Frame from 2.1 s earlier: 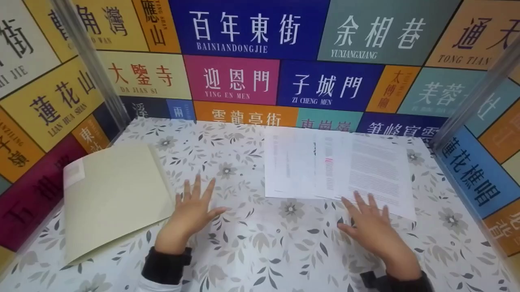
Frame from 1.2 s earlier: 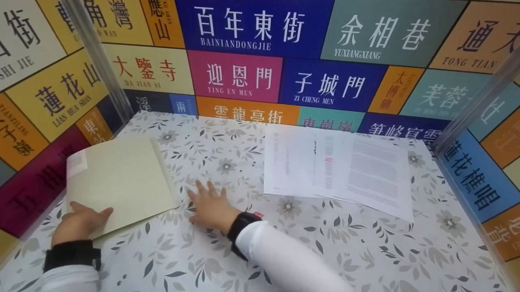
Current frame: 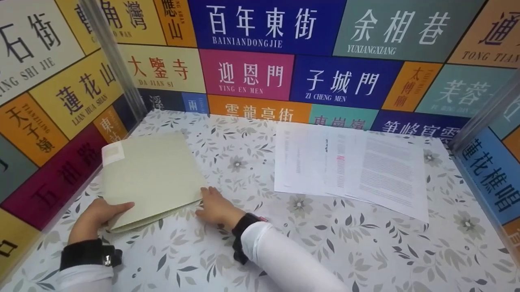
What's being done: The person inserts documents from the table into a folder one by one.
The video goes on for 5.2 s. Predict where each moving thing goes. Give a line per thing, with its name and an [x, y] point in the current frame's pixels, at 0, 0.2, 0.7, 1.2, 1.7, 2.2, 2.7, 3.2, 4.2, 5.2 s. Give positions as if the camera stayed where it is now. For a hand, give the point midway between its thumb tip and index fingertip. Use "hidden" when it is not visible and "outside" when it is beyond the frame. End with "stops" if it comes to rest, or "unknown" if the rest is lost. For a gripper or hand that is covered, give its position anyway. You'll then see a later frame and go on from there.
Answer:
pale cream folder with metal clip: [153, 178] [155, 174] [166, 167] [194, 167] [245, 170] [288, 195] [285, 210] [284, 210] [284, 210] [286, 205]
left hand: [125, 200] [122, 191] [134, 181] [157, 178] [210, 190] [252, 212] [247, 221] [247, 218] [280, 245] [270, 234]
right hand: [206, 195] [207, 196] [221, 184] [241, 175] [295, 185] [339, 218] [335, 234] [339, 234] unknown

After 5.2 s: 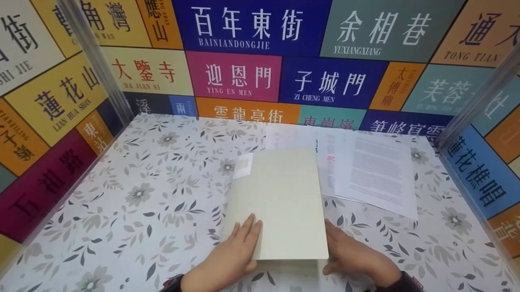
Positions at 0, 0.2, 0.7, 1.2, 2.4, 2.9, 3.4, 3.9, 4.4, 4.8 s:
pale cream folder with metal clip: [276, 208] [274, 208] [269, 203] [254, 208] [231, 208] stops
left hand: [261, 237] [260, 233] [249, 214] [223, 200] [201, 206] [204, 210] [218, 223] [227, 224] stops

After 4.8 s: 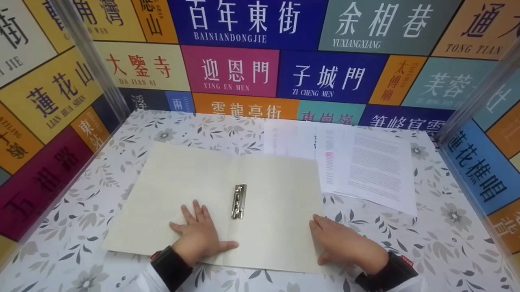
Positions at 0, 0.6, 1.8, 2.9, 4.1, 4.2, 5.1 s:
right hand: [319, 239] [283, 198] unknown

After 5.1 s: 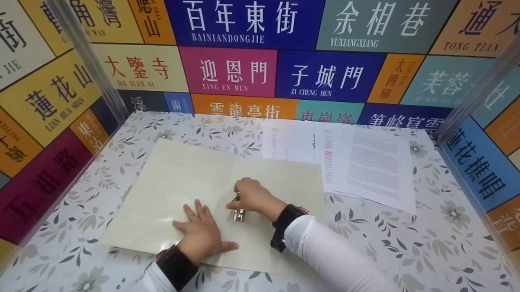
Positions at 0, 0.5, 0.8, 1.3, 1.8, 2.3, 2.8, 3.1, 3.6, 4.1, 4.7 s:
right hand: [237, 197] [234, 200] [235, 199] [239, 182] [246, 171] [248, 173] [250, 172] [257, 170] [267, 206] [268, 219] [268, 220]

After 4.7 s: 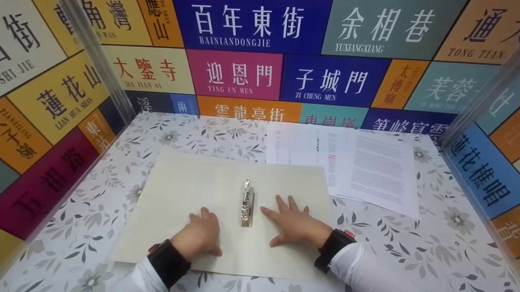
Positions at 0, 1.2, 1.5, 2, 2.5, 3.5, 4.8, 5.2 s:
right hand: [270, 222] [270, 222] [271, 219] [283, 209] [329, 175] unknown

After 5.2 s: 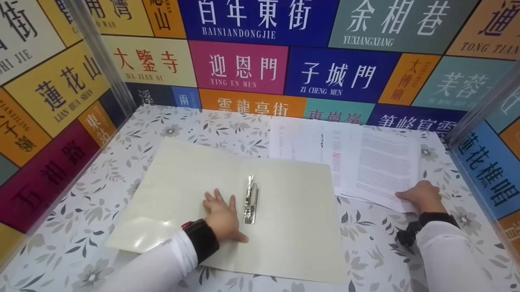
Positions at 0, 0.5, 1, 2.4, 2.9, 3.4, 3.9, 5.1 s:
white sheet printed with paragraphs: [388, 168] [391, 167] [389, 166] hidden [386, 147] [339, 177] [309, 200] [296, 204]

